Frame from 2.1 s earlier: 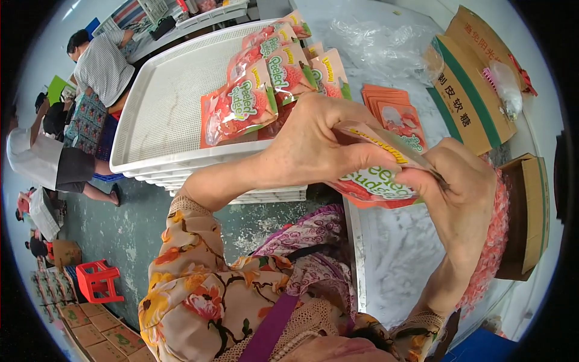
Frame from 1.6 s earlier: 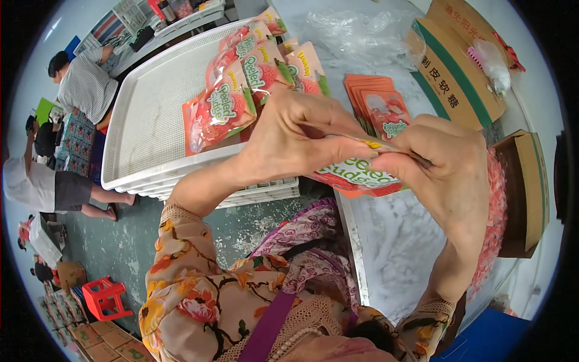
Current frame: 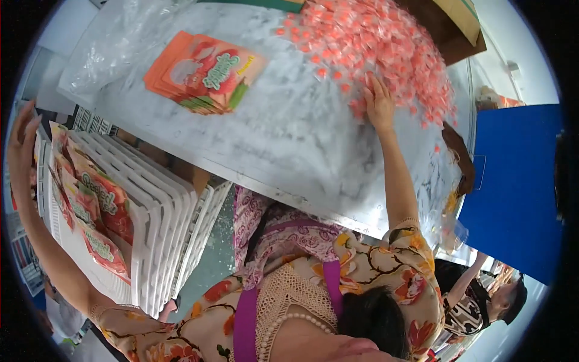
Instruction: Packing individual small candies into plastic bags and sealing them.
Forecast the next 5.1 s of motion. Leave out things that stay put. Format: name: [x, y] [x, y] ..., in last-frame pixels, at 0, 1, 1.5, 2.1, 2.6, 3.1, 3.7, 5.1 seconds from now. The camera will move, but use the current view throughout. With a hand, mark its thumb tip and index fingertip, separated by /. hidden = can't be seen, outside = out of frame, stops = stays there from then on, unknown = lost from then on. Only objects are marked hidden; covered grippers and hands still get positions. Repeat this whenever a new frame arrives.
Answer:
handful of wrapped pink candies: [364, 101] [362, 163] [363, 181] [363, 181] [363, 181] [353, 168] [386, 174] [386, 174]
left hand: [36, 123]/[35, 106] [349, 174]/[355, 152] [334, 146]/[339, 132] [334, 125]/[339, 108] [308, 115]/[317, 102] [320, 142]/[325, 131] [343, 91]/[348, 75] [342, 74]/[353, 69]
right hand: [365, 89]/[372, 75] [384, 163]/[381, 151] [387, 158]/[383, 146] [376, 131]/[374, 117] [367, 128]/[359, 115] [359, 147]/[349, 135] [376, 103]/[371, 89] [372, 104]/[367, 91]

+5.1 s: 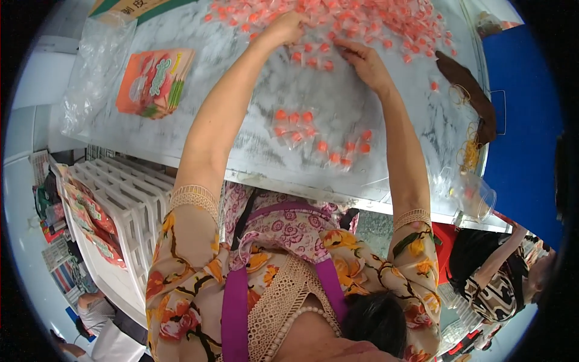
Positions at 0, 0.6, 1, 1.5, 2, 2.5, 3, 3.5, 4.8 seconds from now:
orange Peeled Fudge pouch: [157, 80] [157, 80] [157, 80] [157, 80] [157, 80] [157, 80] [153, 76] [188, 75] [203, 85]
handful of wrapped pink candies: [321, 138] [321, 138] [321, 138] [310, 137] [291, 124] [272, 132] [278, 122] [218, 123] [225, 129]
left hand: [297, 30]/[312, 21] [295, 52]/[306, 46] [256, 82]/[262, 64] [310, 98]/[316, 82] [303, 75]/[296, 60] [251, 66]/[246, 53] [172, 88]/[167, 92] [210, 92]/[207, 101] [226, 108]/[218, 109]
right hand: [342, 53]/[332, 39] [333, 59]/[318, 48] [365, 119]/[377, 87] [307, 165]/[350, 110] [286, 136]/[293, 89] [289, 118]/[287, 104] [294, 108]/[294, 98] [253, 107]/[249, 94] [243, 123]/[236, 106]

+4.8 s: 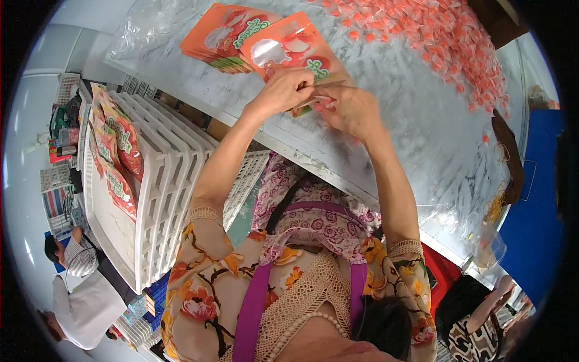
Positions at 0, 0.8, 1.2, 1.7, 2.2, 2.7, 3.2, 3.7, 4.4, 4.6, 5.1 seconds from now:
orange Peeled Fudge pouch: [297, 59] [297, 54] [285, 52] [289, 57] [316, 61] [330, 62] [341, 65] [343, 30] [369, 79] [370, 83] [370, 87]
handful of wrapped pink candies: [333, 107] [327, 101] [357, 86] [344, 75] [355, 85] [362, 74] [374, 66] hidden hidden hidden hidden
left hand: [311, 90]/[304, 88] [290, 58]/[296, 52] [306, 63]/[309, 58] [337, 66]/[332, 70] [352, 75]/[352, 71] [350, 63]/[349, 63] [366, 51]/[365, 50] [330, 13]/[342, 9] [355, 60]/[359, 47] [352, 57]/[360, 41] [336, 42]/[333, 24]
right hand: [325, 110]/[322, 92] [319, 106]/[325, 96] [346, 87]/[342, 77] [339, 73]/[342, 77] [355, 67]/[347, 63] [363, 71]/[351, 61] [375, 61]/[369, 53] [354, 115]/[363, 91] [460, 49]/[441, 38] [436, 40]/[419, 27] [387, 104]/[387, 91]

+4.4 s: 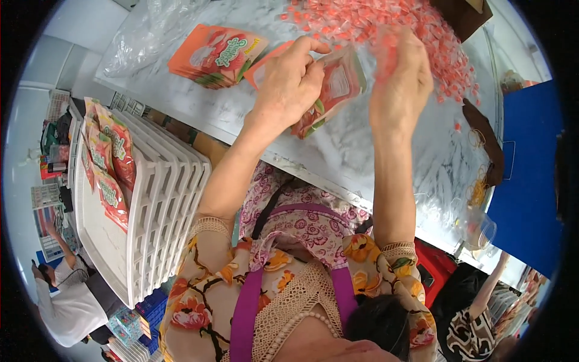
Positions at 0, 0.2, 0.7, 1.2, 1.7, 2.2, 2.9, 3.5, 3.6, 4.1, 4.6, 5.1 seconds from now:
orange Peeled Fudge pouch: [333, 81] [333, 85] [334, 88] [322, 99] [309, 116] [312, 130] [298, 144] [213, 166] [206, 168] [140, 243] [97, 216] hidden
orange Peeled Fudge pouch: [271, 71] [271, 71] [271, 71] [271, 71] [271, 71] [271, 71] [271, 71] [271, 71] [271, 71] [271, 71] [271, 71] [309, 87]
left hand: [317, 65]/[321, 54] [314, 63]/[321, 48] [300, 52]/[298, 37] [284, 77]/[287, 80] [306, 107]/[308, 94] [311, 126]/[310, 115] [301, 145]/[297, 136] [205, 165]/[198, 156] [198, 166]/[191, 160] [111, 255]/[114, 249] [75, 203]/[75, 197] [294, 128]/[297, 105]
right hand: [404, 39]/[389, 34] [380, 35]/[367, 28] [349, 100]/[350, 90] [370, 92]/[367, 89] [343, 101]/[346, 93] [327, 127]/[343, 121] [314, 142]/[328, 132] [229, 156]/[242, 135] [220, 159]/[236, 139] [204, 192]/[210, 171] [457, 88]/[459, 86] [419, 123]/[416, 114]

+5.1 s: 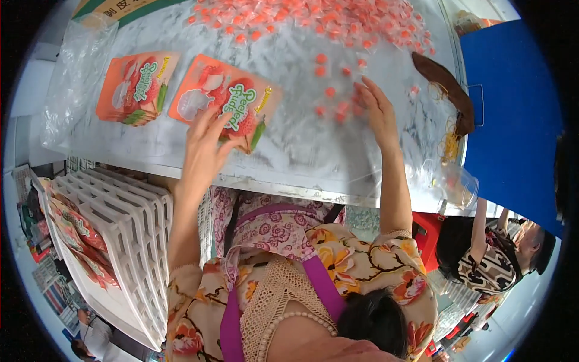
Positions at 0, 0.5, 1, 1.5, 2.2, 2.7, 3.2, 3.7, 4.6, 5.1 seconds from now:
orange Peeled Fudge pouch: [224, 101] [213, 95] stops
handful of wrapped pink candies: [344, 101] [340, 120] [335, 138] [339, 146] [343, 142] stops
left hand: [230, 142]/[225, 118] [262, 123]/[262, 99] [310, 127]/[323, 114] [321, 142]/[325, 120] [317, 64]/[324, 50] [331, 56]/[347, 48] [313, 59]/[324, 51] [325, 105]/[338, 78] [288, 75]/[293, 56] [277, 62]/[284, 51]
right hand: [368, 92]/[363, 81] [366, 115]/[359, 102] [353, 131]/[345, 119] [357, 136]/[350, 122] [413, 89]/[414, 75] [375, 59]/[371, 45] [371, 74]/[359, 58] [361, 91]/[349, 77] [345, 69]/[336, 54] [338, 70]/[323, 59]

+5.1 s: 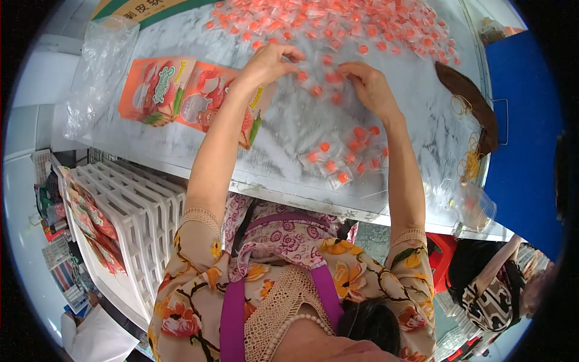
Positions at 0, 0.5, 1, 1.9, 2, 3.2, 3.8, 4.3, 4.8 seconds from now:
orange Peeled Fudge pouch: [213, 98] [213, 98] [213, 98] [225, 100] [222, 101] [220, 98] [218, 98] [222, 93] [222, 93]
handful of wrapped pink candies: [348, 155] [348, 155] [343, 154] [322, 162] [318, 162] [254, 135] [259, 136] [262, 136] [270, 109]
left hand: [294, 69]/[300, 58] [303, 77]/[317, 65] [318, 147]/[319, 108] [277, 118]/[267, 98] [267, 120]/[256, 101] [244, 121]/[241, 123] [246, 115]/[239, 114] [226, 105]/[230, 96] [244, 96]/[251, 87]
right hand: [355, 78]/[340, 67] [357, 91]/[345, 76] [357, 165]/[377, 126] [327, 154]/[319, 143] [326, 153]/[319, 142] [266, 132]/[252, 115] [272, 129]/[262, 115] [273, 129]/[262, 116] [263, 80]/[264, 70]

